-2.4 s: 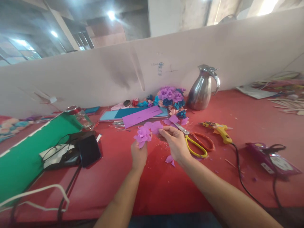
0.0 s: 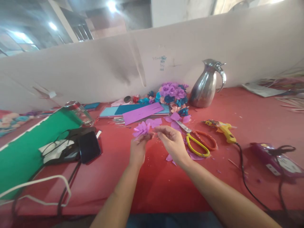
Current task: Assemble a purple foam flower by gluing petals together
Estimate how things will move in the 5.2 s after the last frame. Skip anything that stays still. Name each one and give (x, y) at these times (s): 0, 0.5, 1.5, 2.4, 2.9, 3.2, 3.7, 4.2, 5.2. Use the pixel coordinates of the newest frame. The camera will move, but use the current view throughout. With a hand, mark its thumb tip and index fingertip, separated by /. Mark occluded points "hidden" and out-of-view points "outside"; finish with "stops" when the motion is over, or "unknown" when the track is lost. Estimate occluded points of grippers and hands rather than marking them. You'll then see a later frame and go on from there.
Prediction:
purple foam flower: (142, 130) (147, 130) (149, 132) (152, 136) (154, 137) (158, 136) (156, 134) (156, 134) (146, 131)
left hand: (150, 135)/(152, 134) (156, 137)/(158, 136) (152, 137)/(153, 136) (150, 138)/(154, 143) (150, 139)/(155, 137) (152, 139)/(152, 132) (153, 140)/(155, 136) (153, 139)/(154, 135) (151, 136)/(150, 134)
right hand: (158, 133)/(154, 129) (156, 135)/(152, 134) (160, 136)/(155, 134) (152, 140)/(151, 140) (155, 140)/(152, 141) (159, 138)/(155, 140) (158, 140)/(158, 142) (161, 140)/(159, 144) (153, 138)/(150, 136)

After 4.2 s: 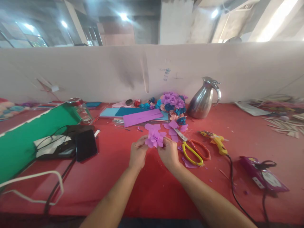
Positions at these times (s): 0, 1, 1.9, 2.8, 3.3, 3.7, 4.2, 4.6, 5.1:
purple foam flower: (155, 138) (147, 134) (149, 133) (147, 136) (150, 131) (151, 133) (149, 134) (146, 132) (150, 131)
right hand: (159, 144)/(157, 149) (153, 141)/(150, 140) (155, 143)/(151, 140) (167, 132)/(164, 132) (154, 139)/(154, 139) (155, 139)/(155, 140) (160, 136)/(158, 137) (160, 137)/(158, 136) (155, 140)/(153, 137)

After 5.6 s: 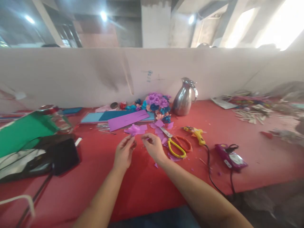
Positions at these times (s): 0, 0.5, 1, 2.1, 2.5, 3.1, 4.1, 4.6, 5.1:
purple foam flower: (133, 130) (125, 134) (116, 138) (129, 133) (132, 133) stops
yellow hot glue gun: (197, 134) (189, 132) (196, 135) (145, 142) (146, 141) stops
left hand: (136, 138)/(133, 136) (128, 138)/(126, 138) (122, 140)/(120, 139) (131, 140)/(129, 139) (132, 140)/(131, 139) (133, 140)/(131, 139) stops
right hand: (144, 140)/(140, 138) (191, 132)/(191, 131) (195, 136)/(195, 134) (149, 145)/(151, 145) (151, 145)/(151, 142) (151, 146)/(152, 143) (151, 146)/(151, 142) (151, 146)/(153, 145) (152, 146)/(153, 145)

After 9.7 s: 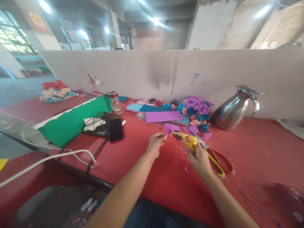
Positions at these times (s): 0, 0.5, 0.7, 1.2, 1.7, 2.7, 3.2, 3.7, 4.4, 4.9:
yellow hot glue gun: (189, 141) (189, 141) (190, 141) (194, 141) (200, 138) (189, 141) stops
right hand: (186, 147)/(189, 148) (186, 147)/(190, 149) (187, 147)/(190, 150) (188, 146)/(190, 146) (193, 142)/(194, 148) (184, 146)/(185, 148) stops

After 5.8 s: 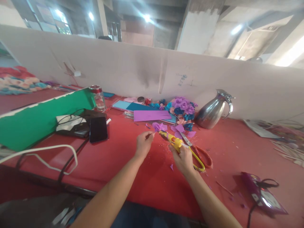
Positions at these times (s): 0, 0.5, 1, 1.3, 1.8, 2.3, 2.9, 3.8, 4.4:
yellow hot glue gun: (173, 141) (174, 141) (173, 142) (173, 142) (175, 141) (174, 141) (174, 141) (212, 146) (214, 149)
left hand: (154, 134)/(155, 135) (155, 134)/(155, 136) (156, 133)/(155, 136) (156, 133)/(155, 136) (156, 134)/(156, 136) (156, 133)/(155, 135) (157, 134)/(155, 135) (155, 131)/(154, 131) (156, 131)/(154, 129)
right hand: (171, 146)/(172, 147) (171, 145)/(172, 149) (170, 146)/(171, 149) (170, 146)/(171, 148) (171, 145)/(172, 148) (171, 145)/(172, 147) (171, 145)/(172, 146) (213, 151)/(214, 149) (174, 140)/(170, 138)

